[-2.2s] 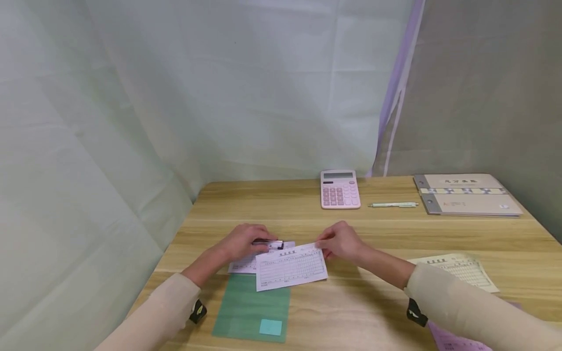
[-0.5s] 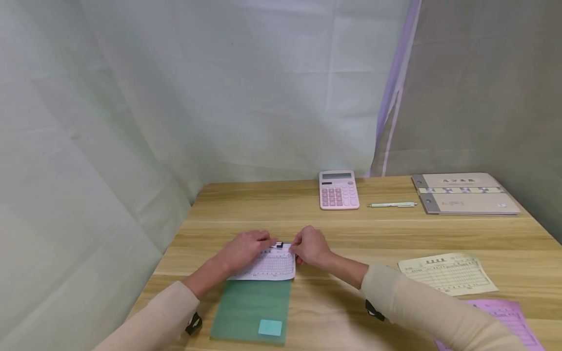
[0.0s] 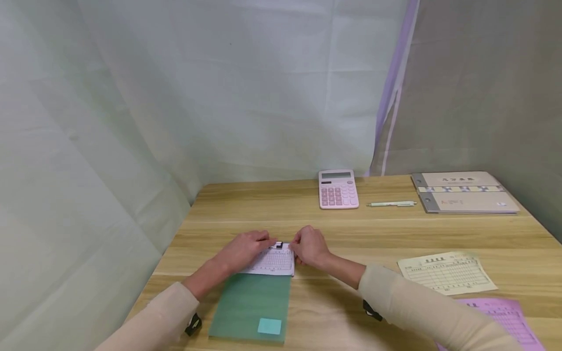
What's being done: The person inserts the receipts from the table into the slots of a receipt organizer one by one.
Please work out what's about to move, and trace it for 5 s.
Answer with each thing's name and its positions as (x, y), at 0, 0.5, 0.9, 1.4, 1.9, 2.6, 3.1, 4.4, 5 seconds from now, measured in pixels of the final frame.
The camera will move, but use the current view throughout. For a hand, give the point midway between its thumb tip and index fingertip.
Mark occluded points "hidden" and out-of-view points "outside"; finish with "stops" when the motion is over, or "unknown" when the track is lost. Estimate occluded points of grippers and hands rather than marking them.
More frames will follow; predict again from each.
right hand: (282, 249) (282, 249) (280, 250) (279, 248) (278, 247) (278, 248) (278, 248) (319, 220) (414, 228)

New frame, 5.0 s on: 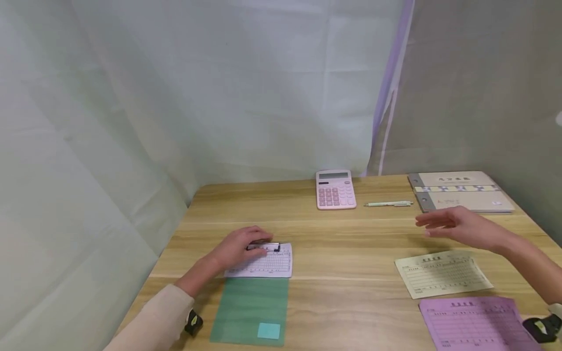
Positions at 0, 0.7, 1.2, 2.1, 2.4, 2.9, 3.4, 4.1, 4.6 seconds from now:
yellow paper receipt: (443, 274) (443, 274) (444, 269) (355, 258) (339, 264) (338, 265) (337, 268) (315, 256) (289, 266)
right hand: (411, 227) (455, 253) (459, 249) (371, 230) (352, 241) (350, 243) (347, 244) (326, 230) (301, 245)

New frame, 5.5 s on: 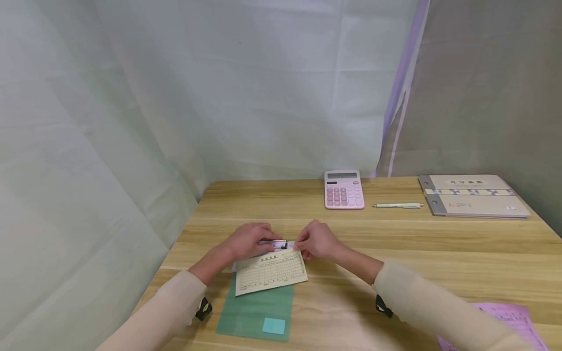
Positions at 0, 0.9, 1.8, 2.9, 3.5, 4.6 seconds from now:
yellow paper receipt: (270, 271) (266, 266) (269, 260) stops

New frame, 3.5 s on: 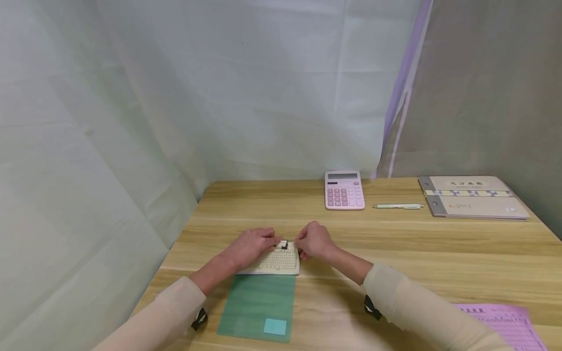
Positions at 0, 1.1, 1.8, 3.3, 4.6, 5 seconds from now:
pink paper receipt: (502, 325) (502, 325) (502, 325) (502, 325) (502, 325) (490, 321)
right hand: (285, 246) (286, 247) (283, 246) (435, 247) (483, 304) unknown

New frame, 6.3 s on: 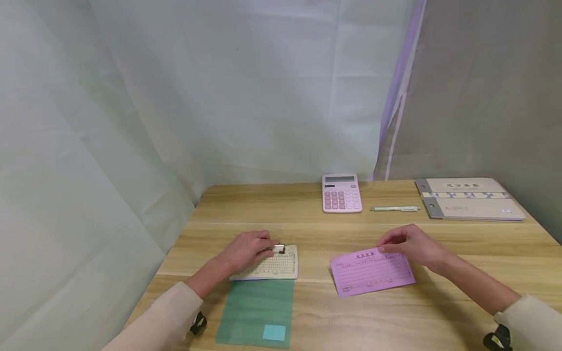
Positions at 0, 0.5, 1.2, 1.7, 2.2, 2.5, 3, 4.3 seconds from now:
pink paper receipt: (372, 271) (357, 267) (357, 269) (354, 268) (347, 258) (325, 254) (296, 269) (271, 276)
right hand: (371, 250) (359, 249) (376, 254) (374, 255) (366, 243) (345, 238) (313, 251) (288, 255)

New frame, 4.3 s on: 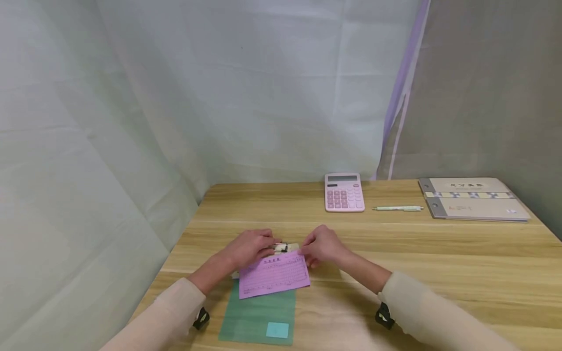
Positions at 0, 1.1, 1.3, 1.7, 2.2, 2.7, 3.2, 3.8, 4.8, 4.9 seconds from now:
pink paper receipt: (273, 274) (269, 273) (269, 273) (267, 270) (269, 264) stops

